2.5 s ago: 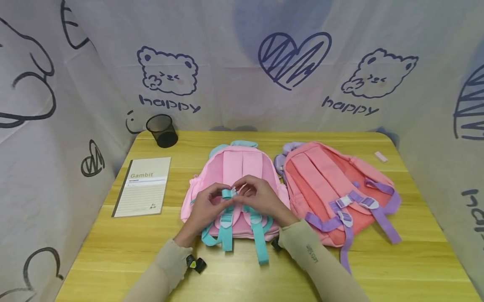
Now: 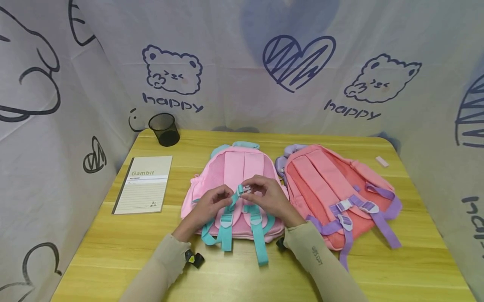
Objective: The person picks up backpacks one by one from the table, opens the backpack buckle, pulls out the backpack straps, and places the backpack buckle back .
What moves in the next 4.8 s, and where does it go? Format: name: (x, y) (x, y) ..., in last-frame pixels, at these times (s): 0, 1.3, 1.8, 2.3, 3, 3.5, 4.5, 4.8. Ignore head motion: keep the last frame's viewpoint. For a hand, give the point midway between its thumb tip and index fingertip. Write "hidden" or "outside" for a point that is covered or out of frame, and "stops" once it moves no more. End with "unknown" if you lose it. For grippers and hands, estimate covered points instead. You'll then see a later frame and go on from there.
left hand: (234, 196) (234, 195) (233, 194) (239, 190) (237, 184) (238, 185) stops

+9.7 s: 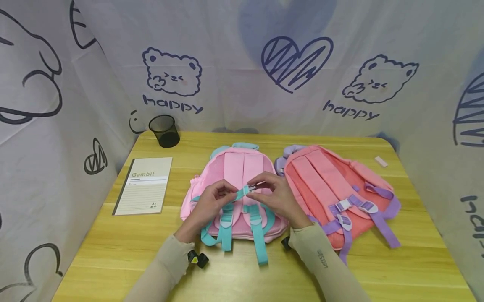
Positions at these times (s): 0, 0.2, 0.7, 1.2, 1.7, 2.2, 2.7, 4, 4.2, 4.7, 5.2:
left hand: (237, 190) (235, 189) (235, 185) (234, 186) (233, 188) (236, 185) (236, 192) (240, 193) (271, 192) (329, 205) (336, 208)
right hand: (246, 187) (245, 185) (247, 182) (247, 185) (246, 186) (245, 185) (251, 181) (346, 198) (343, 200) (339, 199) (337, 201)

